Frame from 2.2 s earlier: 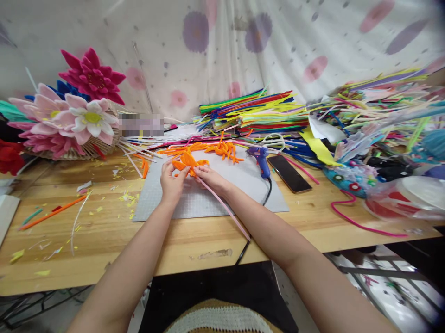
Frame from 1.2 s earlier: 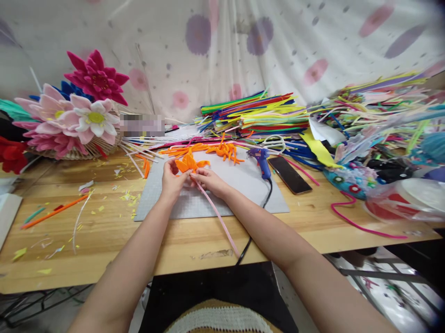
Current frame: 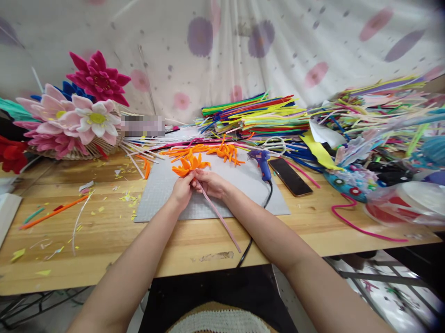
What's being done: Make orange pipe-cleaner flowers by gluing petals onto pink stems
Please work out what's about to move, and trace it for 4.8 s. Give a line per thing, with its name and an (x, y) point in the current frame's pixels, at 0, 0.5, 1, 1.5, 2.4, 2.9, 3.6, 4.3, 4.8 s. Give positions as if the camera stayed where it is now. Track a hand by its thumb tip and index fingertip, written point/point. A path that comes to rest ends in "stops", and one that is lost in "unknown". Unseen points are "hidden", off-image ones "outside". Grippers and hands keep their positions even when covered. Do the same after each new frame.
orange pipe-cleaner flower on pink stem: (190, 166) (177, 163) (192, 168) (194, 170) (192, 168) (187, 165) (193, 168) stops
left hand: (197, 168)/(196, 179) (188, 166)/(188, 169) (195, 172)/(198, 176) (196, 173)/(202, 176) (190, 171)/(200, 173) (187, 171)/(191, 169) (193, 175)/(197, 175) (197, 177)/(198, 178) (197, 177)/(200, 178)
right hand: (190, 174)/(194, 178) (194, 170)/(198, 169) (199, 173)/(199, 173) (200, 175)/(199, 175) (201, 171)/(202, 171) (206, 165)/(211, 159) (203, 169)/(203, 173) (202, 165)/(211, 167) (200, 166)/(212, 167)

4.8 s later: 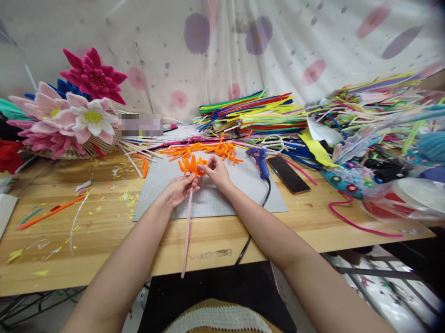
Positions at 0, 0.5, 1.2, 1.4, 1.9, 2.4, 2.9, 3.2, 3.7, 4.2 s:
orange pipe-cleaner flower on pink stem: (193, 167) (190, 165) (191, 167) (188, 165) (186, 164) stops
left hand: (195, 175)/(198, 176) (189, 171)/(197, 168) (194, 174)/(197, 178) (190, 171)/(194, 176) (189, 169)/(196, 166) (189, 166)/(193, 167) (190, 164)/(194, 174) (189, 164)/(197, 171) (189, 163)/(191, 176) (188, 164)/(197, 169)
right hand: (198, 164)/(210, 165) (200, 165)/(209, 167) (199, 166)/(209, 167) (198, 166)/(207, 169) (188, 174)/(192, 179) (189, 172)/(192, 180) (186, 172)/(190, 182) (186, 168)/(188, 180) stops

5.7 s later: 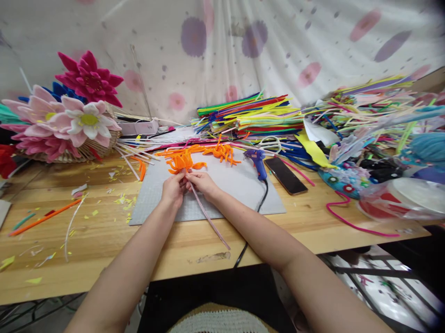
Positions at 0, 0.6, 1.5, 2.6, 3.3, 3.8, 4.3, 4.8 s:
orange pipe-cleaner flower on pink stem: (182, 164) (182, 164) (175, 161) (194, 162) (195, 160) stops
left hand: (186, 169)/(189, 172) (187, 169)/(191, 174) (182, 165)/(187, 169) (192, 177)/(195, 174) (196, 171)/(198, 176) (194, 172)/(198, 176) (188, 173)/(190, 175) (185, 171)/(184, 169)
right hand: (183, 174)/(187, 183) (183, 173)/(186, 182) (187, 168)/(188, 181) (192, 169)/(190, 172) (191, 166)/(192, 171) (192, 163)/(193, 172) (194, 163)/(196, 170) (194, 164)/(198, 170)

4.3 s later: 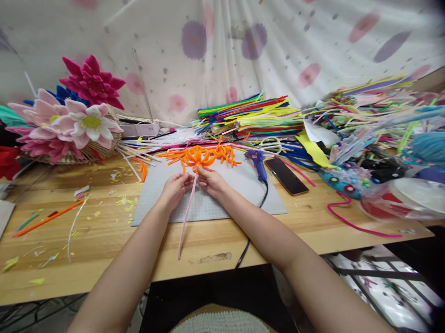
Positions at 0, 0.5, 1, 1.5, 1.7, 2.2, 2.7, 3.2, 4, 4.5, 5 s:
orange pipe-cleaner flower on pink stem: (197, 161) (198, 160) (200, 159) (199, 160) (199, 161) (199, 160) (191, 166) (188, 166) (185, 166) (173, 162) (173, 162)
left hand: (189, 174)/(191, 176) (186, 172)/(185, 170) (185, 173)/(180, 166) (177, 169)/(173, 165) (174, 169)/(171, 164) (169, 167)/(170, 166) (191, 170)/(193, 179) (189, 171)/(192, 176) (186, 170)/(196, 171) (172, 167)/(178, 168) (173, 167)/(179, 168)
right hand: (195, 164)/(197, 171) (195, 165)/(199, 171) (198, 164)/(199, 169) (196, 166)/(195, 170) (196, 168)/(194, 169) (195, 168)/(196, 172) (188, 175)/(189, 181) (188, 174)/(187, 182) (183, 175)/(184, 187) (204, 161)/(206, 172) (203, 167)/(209, 167)

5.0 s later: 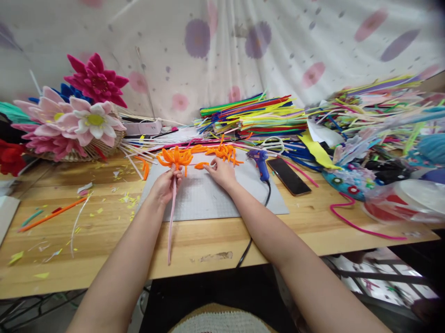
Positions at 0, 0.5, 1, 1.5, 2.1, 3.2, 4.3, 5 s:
orange pipe-cleaner petal: (202, 166) (202, 166) (208, 160) (208, 161) (208, 159) (210, 158) (209, 159) (208, 166)
right hand: (205, 166)/(211, 166) (207, 166)/(210, 165) (214, 165)/(212, 169) (213, 167)/(212, 171) (215, 165)/(214, 169) (216, 165)/(215, 169) (215, 164)/(214, 169) (213, 169)/(215, 173)

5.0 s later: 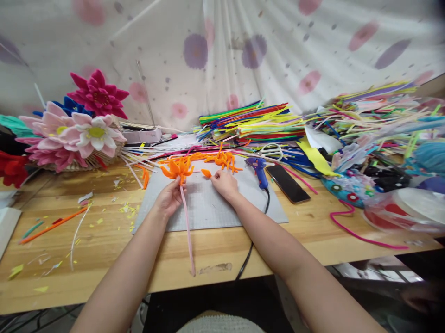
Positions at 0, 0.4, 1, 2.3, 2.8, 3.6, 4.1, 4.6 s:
orange pipe-cleaner flower on pink stem: (178, 169) (170, 165) (149, 162) (151, 169) (160, 173) (181, 169) stops
orange pipe-cleaner petal: (207, 174) (207, 179) (205, 184) (203, 192) stops
left hand: (181, 178)/(183, 177) (173, 173)/(169, 175) (159, 169)/(151, 169) (158, 176)/(149, 176) (165, 177)/(163, 180) (185, 174)/(185, 182) (189, 178)/(185, 183) (186, 176)/(186, 182)
right hand: (212, 177)/(215, 180) (211, 180)/(211, 175) (209, 182)/(205, 179) (216, 159)/(209, 155) (211, 158)/(206, 155) (207, 173)/(211, 165) (207, 172)/(210, 165) (206, 176)/(210, 169)

